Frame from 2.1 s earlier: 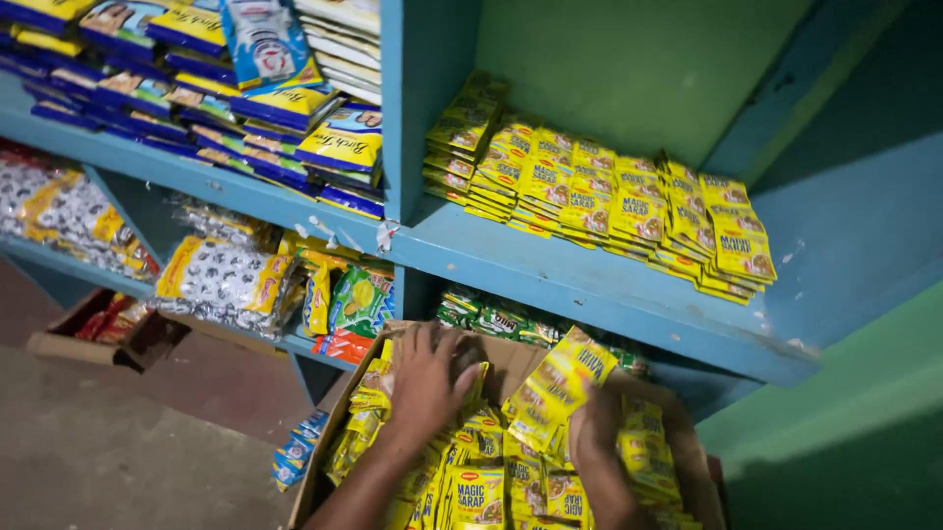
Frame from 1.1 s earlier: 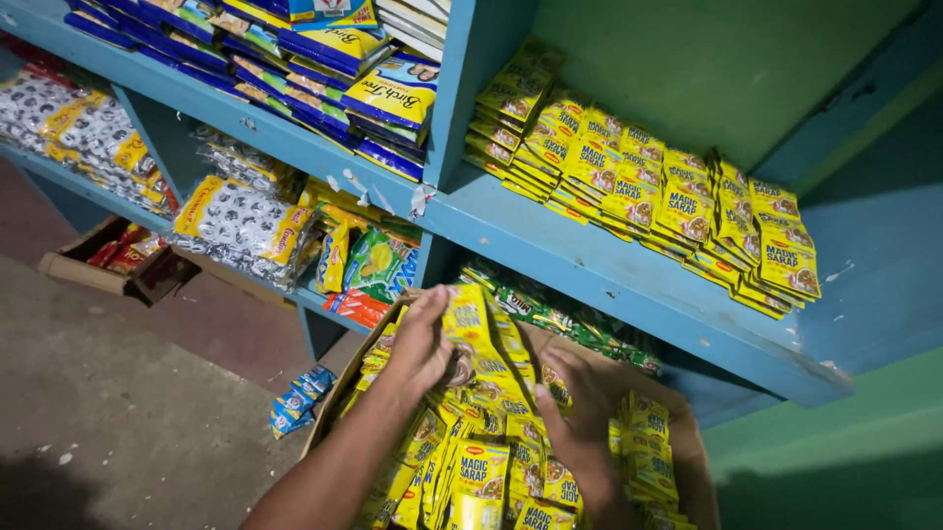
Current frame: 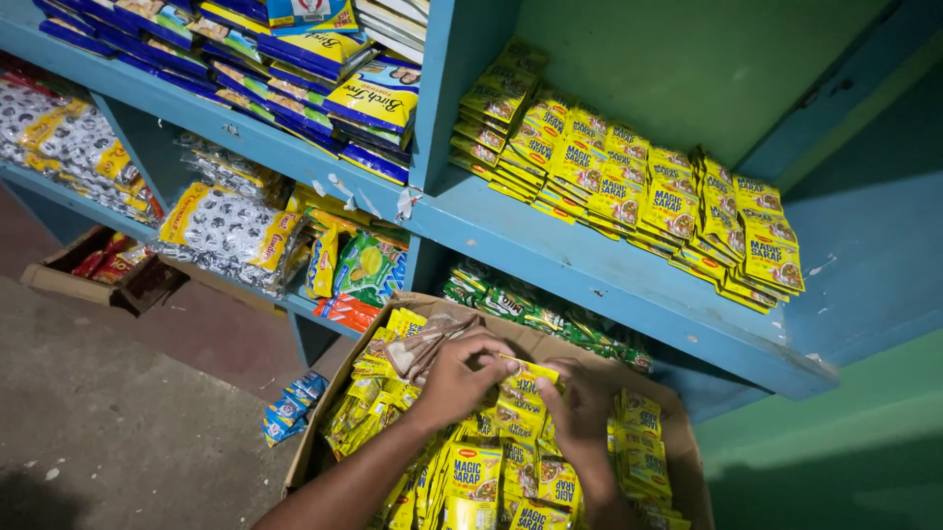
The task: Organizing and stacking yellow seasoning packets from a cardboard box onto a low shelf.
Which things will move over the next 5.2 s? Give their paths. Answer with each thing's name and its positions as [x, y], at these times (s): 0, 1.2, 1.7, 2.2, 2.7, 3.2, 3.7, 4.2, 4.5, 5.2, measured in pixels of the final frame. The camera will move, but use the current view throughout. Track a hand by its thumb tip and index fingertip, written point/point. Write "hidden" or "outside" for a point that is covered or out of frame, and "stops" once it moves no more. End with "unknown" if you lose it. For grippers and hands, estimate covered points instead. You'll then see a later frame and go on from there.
bundle of yellow seasoning packet strips: [525, 389] [445, 323] [444, 338] [433, 332] [428, 336] [440, 340] [442, 342] [426, 351] [428, 348] [474, 358]
left hand: [511, 367]/[511, 357] [423, 286]/[439, 278] [397, 285]/[408, 276] [366, 272]/[380, 261] [419, 289]/[432, 287] [430, 304]/[444, 306] [435, 306]/[450, 304] [418, 318]/[431, 324] [425, 313]/[443, 318] [476, 334]/[493, 327]
right hand: [541, 382]/[542, 372] [515, 388]/[519, 359] [522, 423]/[507, 397] [514, 429]/[507, 410] [542, 377]/[548, 362] [569, 361]/[567, 340] [557, 381]/[559, 348] [598, 364]/[594, 368] [588, 357]/[571, 357] [560, 381]/[553, 372]

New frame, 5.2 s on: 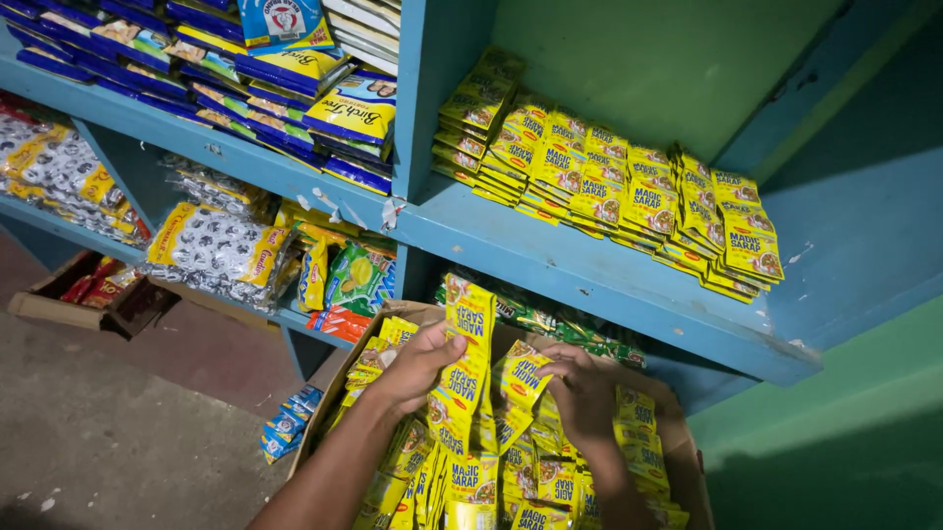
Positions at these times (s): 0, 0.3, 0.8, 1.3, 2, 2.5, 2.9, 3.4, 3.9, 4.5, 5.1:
bundle of yellow seasoning packet strips: [464, 364] [482, 371] [483, 353] [465, 343] [413, 425] [499, 446] [498, 435] [515, 469] [532, 481] [537, 507] [536, 514]
left hand: [464, 339]/[481, 332] [483, 352]/[498, 344] [474, 329]/[487, 317] [460, 351]/[480, 332] [398, 421]/[436, 397] [479, 452]/[521, 387] [495, 409]/[523, 368] [521, 455]/[546, 422] [516, 493]/[522, 455] [494, 504]/[519, 477] [510, 518]/[533, 475]
right hand: [550, 382]/[543, 373] [552, 375]/[548, 378] [562, 402]/[563, 407] [556, 356]/[538, 349] [635, 413]/[612, 382] [611, 439]/[573, 411] [578, 455]/[557, 418] [574, 452]/[552, 450] [614, 472]/[605, 458] [588, 507]/[601, 498] [580, 515]/[575, 476]

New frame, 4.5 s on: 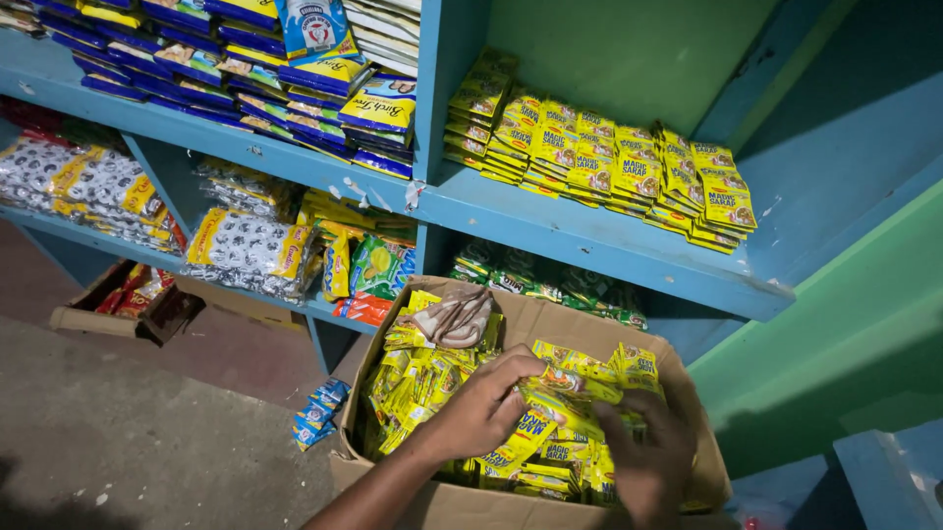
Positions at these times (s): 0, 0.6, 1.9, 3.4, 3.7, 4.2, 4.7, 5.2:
bundle of yellow seasoning packet strips: [554, 406] [554, 410] [550, 425] [471, 372] [454, 389] [494, 389] [537, 394] [553, 397]
left hand: [520, 398]/[538, 371] [533, 404]/[549, 364] [531, 417]/[548, 384] [466, 351]/[460, 290] [445, 396]/[441, 339] [483, 387]/[490, 321] [526, 381]/[541, 359] [536, 389]/[549, 359]
right hand: [597, 412]/[607, 404] [590, 417]/[584, 390] [585, 424]/[592, 398] [584, 395]/[544, 390] [634, 381]/[598, 360] [674, 388]/[647, 339] [584, 434]/[579, 395] [593, 428]/[599, 382]

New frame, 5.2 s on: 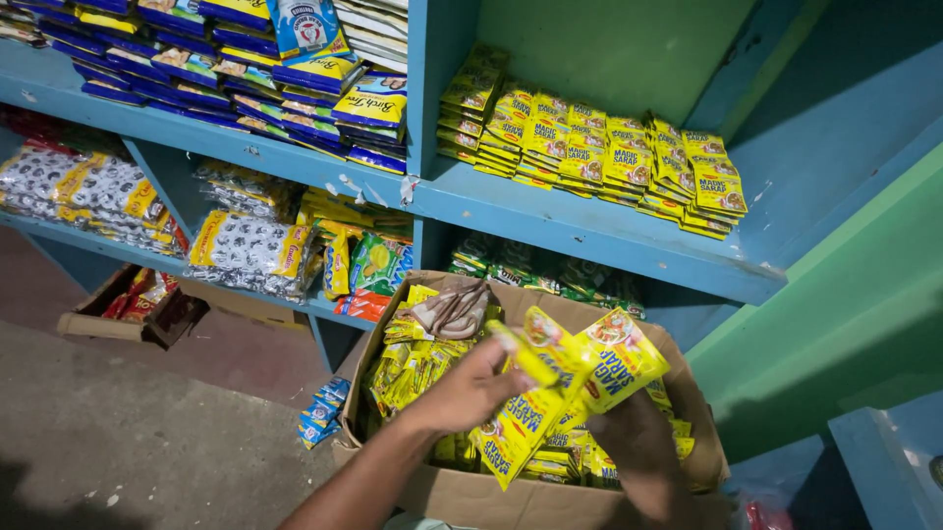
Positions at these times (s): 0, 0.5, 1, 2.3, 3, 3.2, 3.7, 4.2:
bundle of yellow seasoning packet strips: [548, 386] [562, 401] [587, 410] [605, 411] [549, 417] [556, 414] [536, 395] [572, 429]
left hand: [531, 378]/[543, 349] [549, 401]/[553, 344] [577, 439]/[564, 374] [558, 446]/[532, 359] [548, 399]/[567, 389] [556, 405]/[571, 384] [516, 371]/[525, 358] [562, 427]/[579, 397]
right hand: [589, 415]/[594, 371] [552, 402]/[575, 368] [613, 395]/[613, 377] [628, 411]/[632, 379] [581, 413]/[587, 371] [589, 408]/[615, 363] [532, 482]/[578, 389] [570, 444]/[583, 406]

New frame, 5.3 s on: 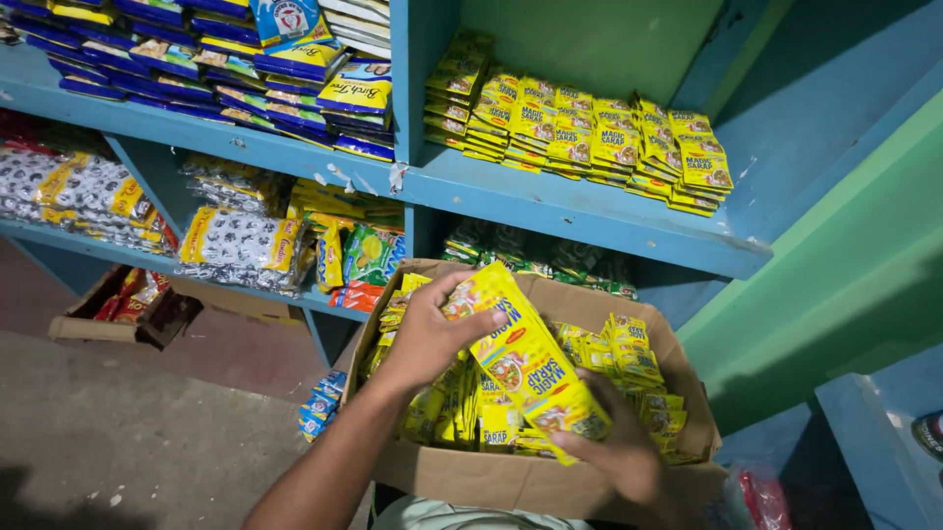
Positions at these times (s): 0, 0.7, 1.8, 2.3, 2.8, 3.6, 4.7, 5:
bundle of yellow seasoning packet strips: [523, 361] [569, 380] [542, 279] [551, 83] [518, 73] [490, 87] stops
left hand: [503, 320]/[495, 285] [558, 428]/[531, 346] [531, 308]/[510, 278] [507, 127]/[495, 101] [499, 79]/[494, 69] [495, 95]/[491, 83] [488, 106]/[481, 114] [495, 113]/[490, 129]
right hand: [556, 440]/[581, 376] [579, 359]/[622, 307] [552, 282]/[598, 255] [582, 38]/[603, 36] [537, 42]/[536, 45] [482, 66]/[495, 52] [491, 55]/[490, 54] [497, 29]/[498, 28]

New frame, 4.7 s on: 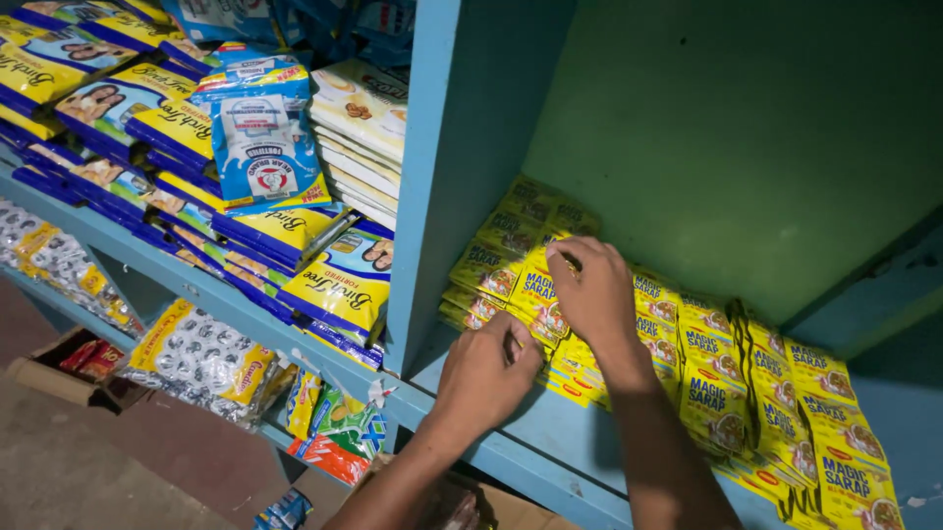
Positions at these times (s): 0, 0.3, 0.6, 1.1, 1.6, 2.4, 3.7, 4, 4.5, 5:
left hand: [534, 346]/[521, 348] [543, 359]/[531, 374] [556, 403]/[536, 398] [534, 489]/[503, 501] outside/[451, 503] outside/[452, 522] outside/[453, 524] outside/[455, 523] outside/[454, 520] outside/[457, 516]
right hand: [555, 256]/[554, 249] [569, 239]/[571, 233] [555, 353]/[552, 349] outside outside outside outside outside outside unknown

